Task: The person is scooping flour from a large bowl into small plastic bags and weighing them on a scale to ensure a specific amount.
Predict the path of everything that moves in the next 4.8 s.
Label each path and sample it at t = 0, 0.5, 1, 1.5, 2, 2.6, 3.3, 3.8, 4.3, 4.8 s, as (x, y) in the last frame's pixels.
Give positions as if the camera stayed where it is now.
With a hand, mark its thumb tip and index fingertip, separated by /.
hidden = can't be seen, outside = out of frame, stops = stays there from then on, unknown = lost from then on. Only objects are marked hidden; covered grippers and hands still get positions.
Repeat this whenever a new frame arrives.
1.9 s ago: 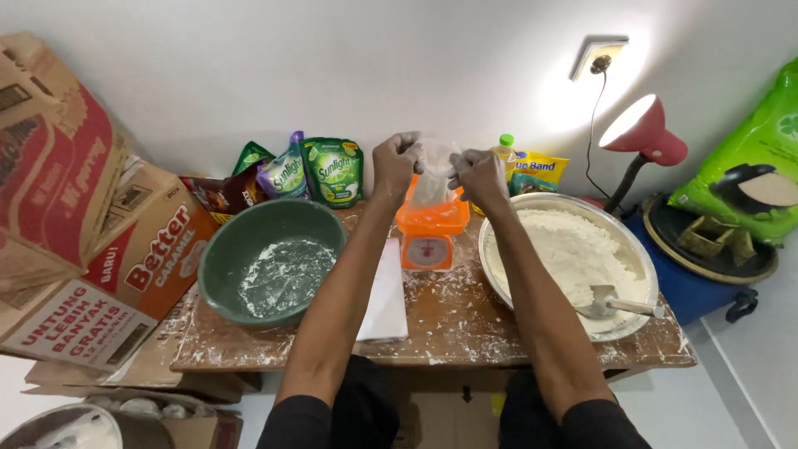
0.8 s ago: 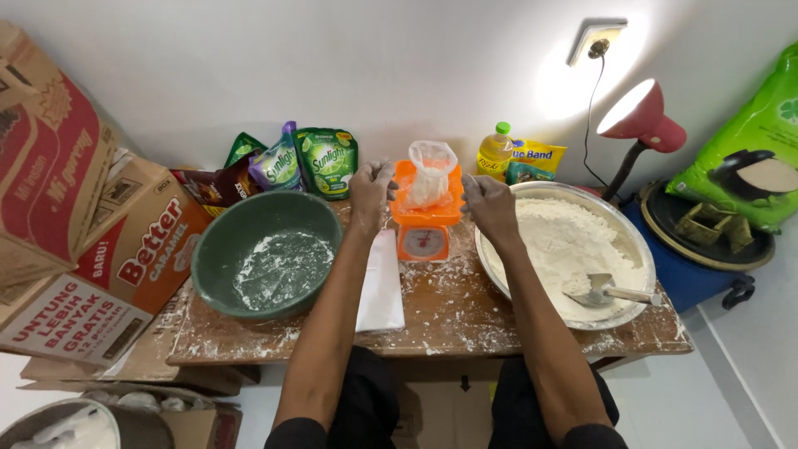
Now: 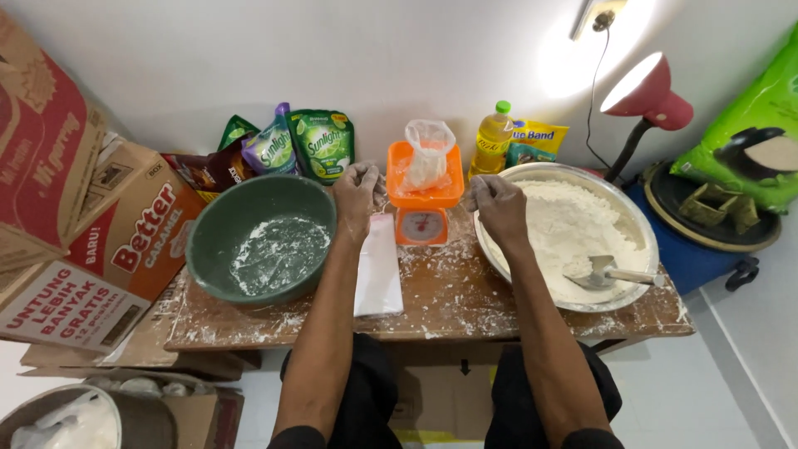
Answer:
small clear plastic bag of flour: (428, 155) (428, 155) (429, 153) (427, 152) (434, 143) (486, 167) (532, 224) (546, 227) (553, 224) (558, 228)
left hand: (373, 168)/(373, 169) (397, 144)/(395, 150) (416, 136)/(412, 144) (411, 134)/(416, 140) (418, 123)/(422, 126) (474, 143)/(472, 151) (537, 187)/(523, 205) (550, 196)/(541, 206) (550, 187)/(552, 202) (554, 189)/(554, 200)
right hand: (475, 179)/(470, 186) (470, 162)/(464, 165) (445, 134)/(457, 127) (447, 141)/(442, 159) (456, 133)/(446, 144) (508, 148)/(499, 169) (553, 187)/(549, 205) (561, 189)/(563, 187) (600, 235)/(606, 228) (634, 263)/(628, 275)

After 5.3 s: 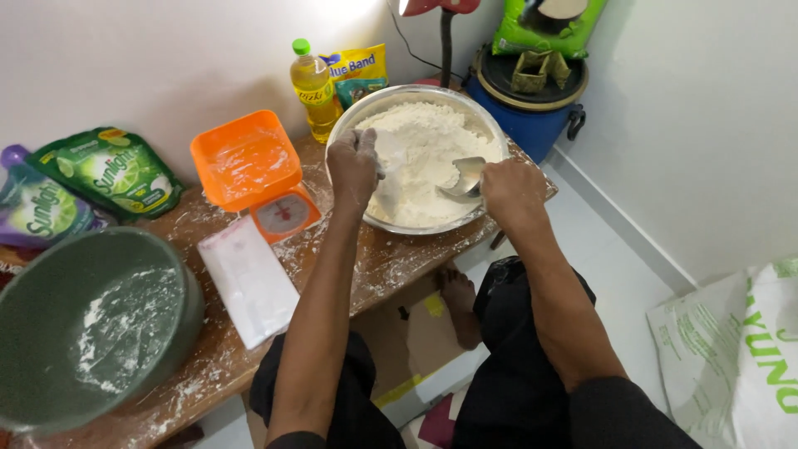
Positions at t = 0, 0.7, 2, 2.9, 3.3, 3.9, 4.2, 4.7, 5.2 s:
small clear plastic bag of flour: (389, 168) (392, 171) (396, 176) (392, 168) (393, 169) (408, 170) (411, 159) (405, 153) (398, 146)
metal scoop: (470, 181) (467, 174) (422, 154) (484, 160) (465, 185) (480, 184) stops
left hand: (369, 131)/(376, 143) (378, 135)/(381, 147) (399, 136)/(396, 143) (378, 125)/(380, 131) (380, 121)/(383, 127) (407, 137)/(385, 117) (391, 135)/(389, 132) (386, 124)/(388, 131) (374, 124)/(365, 115)
right hand: (498, 176)/(500, 194) (494, 179)/(495, 185) (438, 136)/(441, 143) (508, 166)/(512, 165) (484, 172)/(485, 174) (415, 140)/(419, 163) (431, 138)/(425, 159) (420, 129)/(422, 156) (419, 118)/(413, 141)

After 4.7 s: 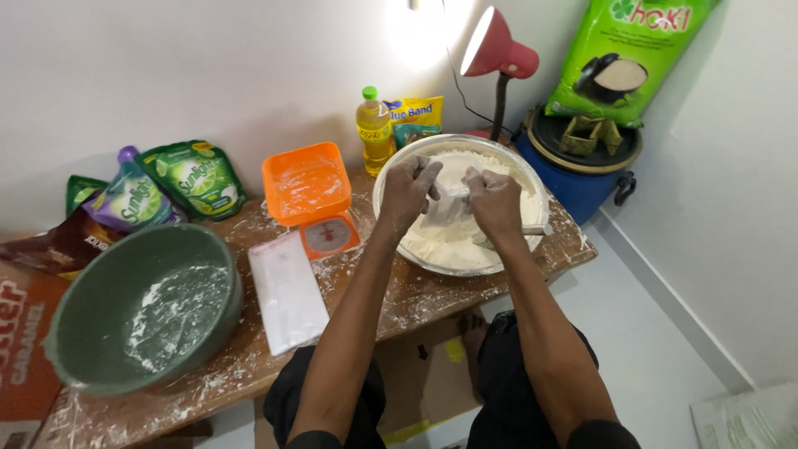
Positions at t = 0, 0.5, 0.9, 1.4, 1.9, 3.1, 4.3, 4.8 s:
small clear plastic bag of flour: (450, 192) (444, 185) (449, 177) (432, 182) (365, 182) (278, 172) (279, 182) (279, 182)
left hand: (436, 164)/(437, 171) (426, 163)/(418, 153) (418, 204)/(402, 183) (414, 158)/(417, 166) (341, 149)/(349, 162) (258, 153)/(265, 164) (207, 207)/(231, 213) (207, 215)/(231, 219)
right hand: (467, 172)/(465, 197) (468, 163)/(458, 182) (474, 158)/(463, 172) (451, 165)/(443, 182) (385, 158)/(382, 184) (290, 156)/(300, 174) (345, 189)/(348, 211) (350, 184)/(349, 207)

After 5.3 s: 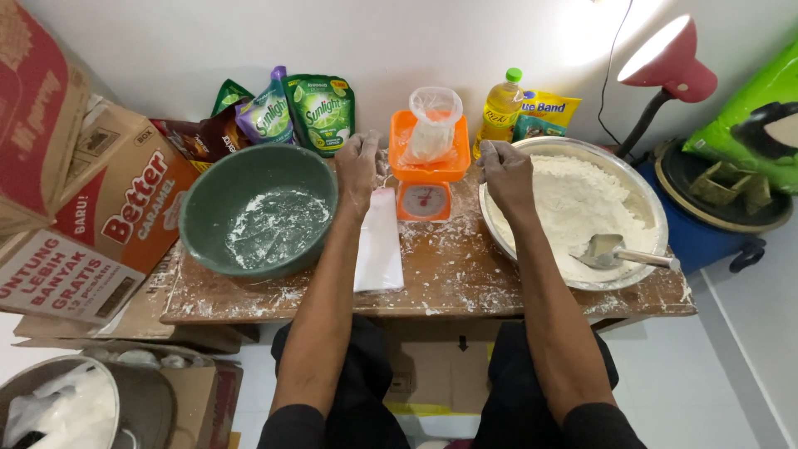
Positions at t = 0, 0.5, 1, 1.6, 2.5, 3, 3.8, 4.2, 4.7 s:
small clear plastic bag of flour: (433, 123) (431, 121) (431, 115) (449, 103) (550, 200) (564, 196) (554, 186) (565, 193) (565, 195)
metal scoop: (614, 253) (614, 253) (614, 253) (614, 253) (614, 253) (614, 253) (604, 244) (619, 235) (613, 229)
left hand: (373, 130)/(380, 147) (419, 99)/(406, 103) (414, 93)/(419, 106) (428, 72)/(434, 84) (555, 171)/(544, 151) (571, 146)/(569, 158) (552, 143)/(553, 155) (564, 148)/(564, 160) (566, 152)/(565, 164)
right hand: (484, 142)/(477, 157) (465, 104)/(461, 123) (446, 104)/(444, 128) (470, 91)/(463, 116) (574, 165)/(569, 182) (585, 163)/(578, 170) (656, 234)/(645, 248) (669, 251)/(659, 265) (657, 249)/(649, 255)

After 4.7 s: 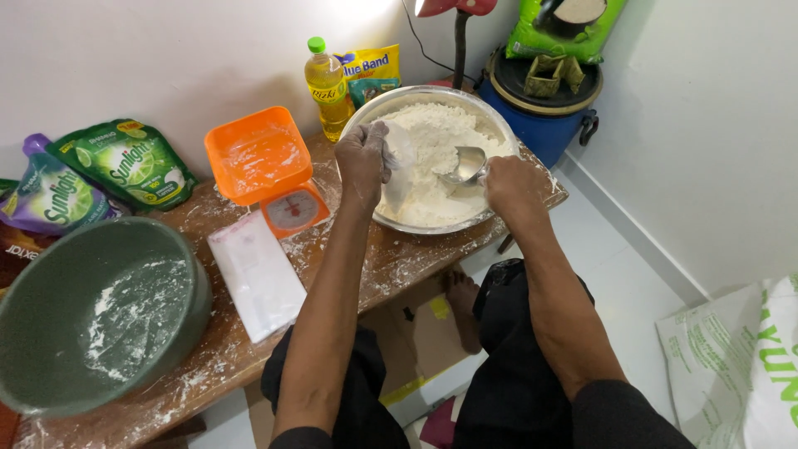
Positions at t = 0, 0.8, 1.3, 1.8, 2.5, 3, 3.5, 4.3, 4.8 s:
small clear plastic bag of flour: (398, 165) (403, 175) (408, 182) (410, 183) (410, 181) (413, 176) (411, 170) (408, 161) (404, 162)
metal scoop: (470, 167) (478, 155) (455, 157) (440, 160) (428, 145) (436, 140) (480, 141) (483, 191) (483, 191)
left hand: (378, 124)/(383, 135) (386, 125)/(390, 138) (398, 125)/(402, 138) (411, 128)/(411, 141) (400, 123)/(403, 134) (396, 123)/(399, 134) (392, 121)/(396, 131) (388, 111)/(388, 125) (382, 111)/(385, 121)
right hand: (497, 177)/(495, 184) (506, 174)/(510, 166) (490, 180)/(491, 165) (486, 165)/(484, 167) (465, 133)/(467, 147) (482, 132)/(480, 146) (531, 149)/(526, 158) (436, 137)/(438, 150) (416, 159)/(411, 160)

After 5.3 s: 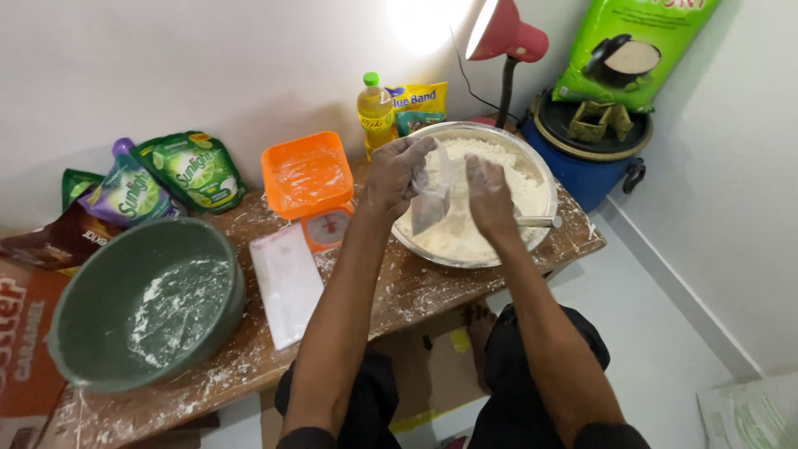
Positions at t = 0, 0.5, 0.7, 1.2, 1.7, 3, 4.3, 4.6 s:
small clear plastic bag of flour: (430, 191) (407, 206) (399, 194) (361, 184) (303, 167) (277, 172) (271, 175) (271, 175)
left hand: (428, 137)/(427, 147) (406, 163)/(399, 162) (385, 188)/(376, 182) (335, 157)/(341, 165) (268, 133)/(276, 141) (257, 153)/(257, 163) (197, 182)/(231, 186) (192, 191)/(220, 194)
right hand: (468, 154)/(473, 164) (416, 170)/(423, 199) (414, 165)/(414, 190) (380, 148)/(381, 179) (321, 124)/(326, 154) (291, 145)/(306, 169) (341, 159)/(334, 165) (348, 165)/(347, 176)

